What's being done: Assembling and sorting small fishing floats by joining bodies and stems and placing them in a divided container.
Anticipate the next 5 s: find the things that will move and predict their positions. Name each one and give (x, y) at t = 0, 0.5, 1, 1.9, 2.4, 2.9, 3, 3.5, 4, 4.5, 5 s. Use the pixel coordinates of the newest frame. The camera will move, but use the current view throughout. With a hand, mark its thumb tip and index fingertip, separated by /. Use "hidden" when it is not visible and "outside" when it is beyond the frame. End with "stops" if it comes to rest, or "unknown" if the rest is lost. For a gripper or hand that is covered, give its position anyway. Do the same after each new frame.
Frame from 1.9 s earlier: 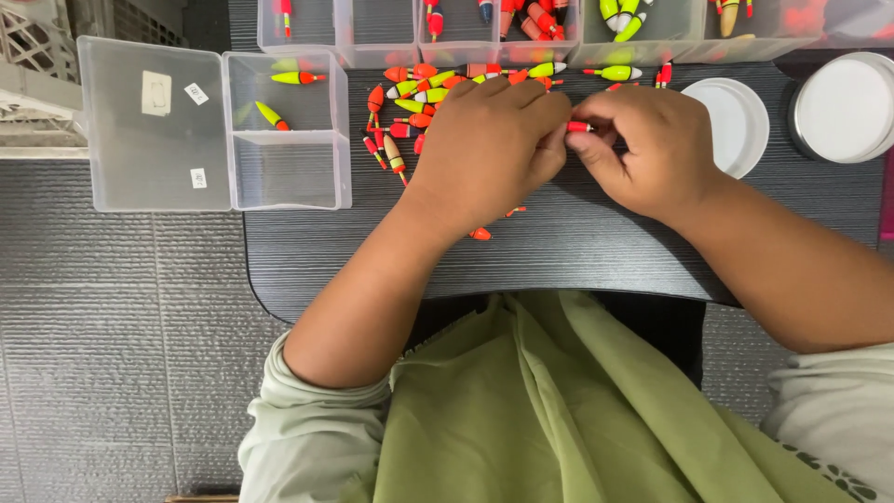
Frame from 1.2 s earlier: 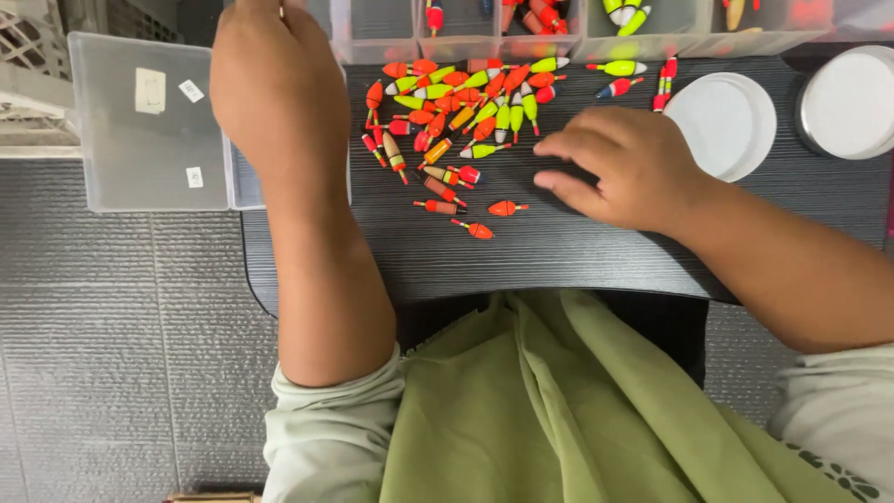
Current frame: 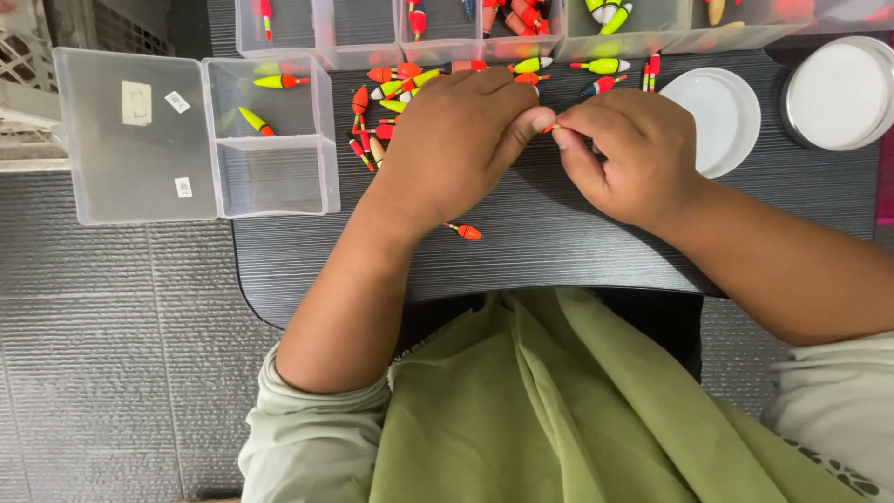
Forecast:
orange oval float: (549, 127) (549, 119) (548, 118) (551, 117) (554, 116) (565, 112) (563, 102) (576, 107) (573, 107) (575, 105) (577, 100)
left hand: (544, 116)/(526, 114) (566, 136)/(549, 97) (569, 135)/(547, 95) (553, 132)/(546, 92) (550, 128)/(547, 93) (553, 124)/(560, 84) (566, 130)/(560, 77) (572, 120)/(564, 86) (566, 114)/(559, 89) (562, 107)/(557, 85) (565, 107)/(564, 76)
right hand: (563, 125)/(571, 119) (576, 128)/(576, 123) (575, 126)/(574, 119) (573, 120)/(575, 115) (574, 118)/(577, 112) (590, 120)/(582, 112) (591, 111)/(578, 107) (605, 105)/(588, 103) (595, 103)/(586, 91) (596, 103)/(587, 94) (599, 97)/(591, 87)

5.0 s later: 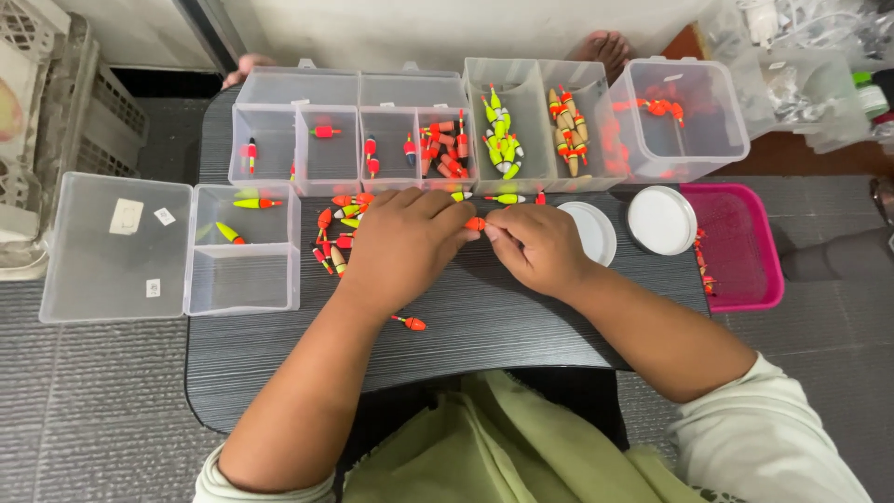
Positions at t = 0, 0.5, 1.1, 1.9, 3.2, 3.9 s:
orange oval float: (475, 224) (490, 201) hidden hidden hidden hidden
red and navy float: (501, 213) (501, 213) (501, 213) (494, 226) (483, 226) (484, 222)
left hand: (469, 230)/(467, 212) (466, 229)/(466, 199) (439, 228)/(446, 207) (468, 234)/(461, 210) (483, 230)/(478, 217) (485, 228)/(483, 207)
right hand: (490, 225)/(485, 219) (510, 210)/(506, 204) (569, 187)/(564, 176) (497, 234)/(499, 211) (504, 224)/(505, 239) (506, 221)/(504, 231)

